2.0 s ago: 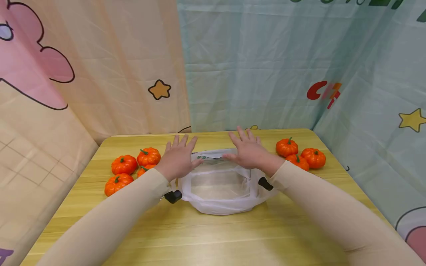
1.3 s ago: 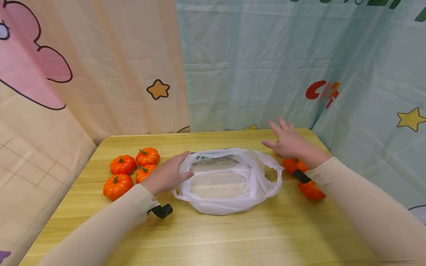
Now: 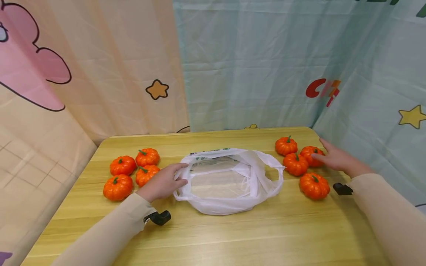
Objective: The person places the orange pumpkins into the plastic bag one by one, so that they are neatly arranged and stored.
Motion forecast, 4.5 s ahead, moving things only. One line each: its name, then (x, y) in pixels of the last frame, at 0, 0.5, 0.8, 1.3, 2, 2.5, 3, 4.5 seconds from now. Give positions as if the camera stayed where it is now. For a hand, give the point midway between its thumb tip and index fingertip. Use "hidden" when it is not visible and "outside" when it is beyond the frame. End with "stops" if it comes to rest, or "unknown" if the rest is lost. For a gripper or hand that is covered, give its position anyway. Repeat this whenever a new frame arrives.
small orange pumpkin: (311, 157) (312, 156) (312, 156) (313, 155) (303, 140) (274, 135) (234, 147) (204, 171)
right hand: (316, 146) (314, 152) (314, 153) (314, 151) (302, 135) (274, 132) (233, 145) (200, 171)

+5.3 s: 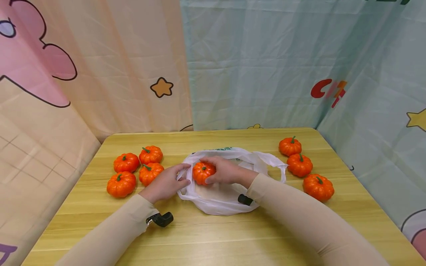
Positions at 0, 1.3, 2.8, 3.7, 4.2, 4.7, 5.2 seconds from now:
right hand: (200, 171) (212, 164) (308, 164) (318, 183) stops

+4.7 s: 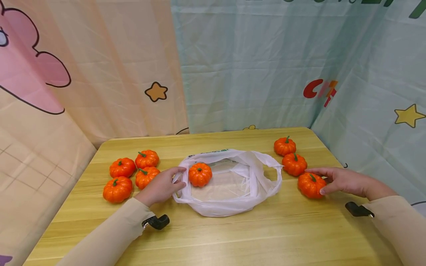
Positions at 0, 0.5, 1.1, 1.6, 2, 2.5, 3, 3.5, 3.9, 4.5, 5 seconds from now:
small orange pumpkin: (311, 185) (311, 185) (312, 177) (304, 161) (293, 154) (272, 150) (245, 155) (231, 162) (227, 167) (225, 171) (224, 172)
right hand: (313, 182) (313, 182) (314, 173) (305, 157) (294, 151) (273, 148) (245, 153) (229, 160) (225, 164) (222, 167) (221, 168)

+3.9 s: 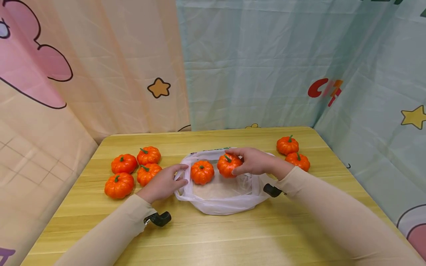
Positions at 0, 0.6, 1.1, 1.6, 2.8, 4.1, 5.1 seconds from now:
right hand: (227, 163) (225, 166) (223, 167) (223, 167) (224, 168) (240, 155) (291, 147)

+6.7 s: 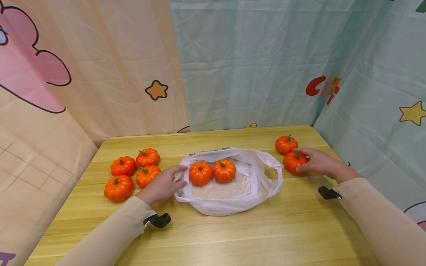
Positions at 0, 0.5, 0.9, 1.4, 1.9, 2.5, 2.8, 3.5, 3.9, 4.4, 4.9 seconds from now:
small orange pumpkin: (296, 163) (295, 163) (295, 163) (296, 163) (295, 163) (295, 163) (295, 154) (273, 145) (258, 149) (246, 161) (248, 165)
right hand: (294, 161) (294, 160) (294, 161) (294, 161) (294, 161) (294, 161) (294, 152) (271, 143) (256, 148) (244, 161) (245, 165)

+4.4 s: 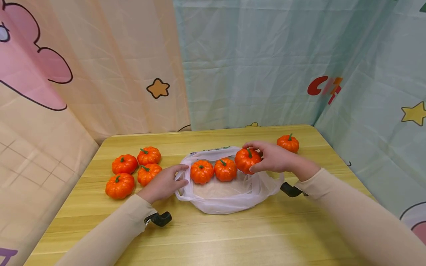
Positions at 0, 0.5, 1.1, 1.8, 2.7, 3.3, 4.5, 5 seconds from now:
right hand: (246, 160) (247, 165) (248, 167) (247, 166) (248, 165) (250, 163) (278, 138) (289, 138)

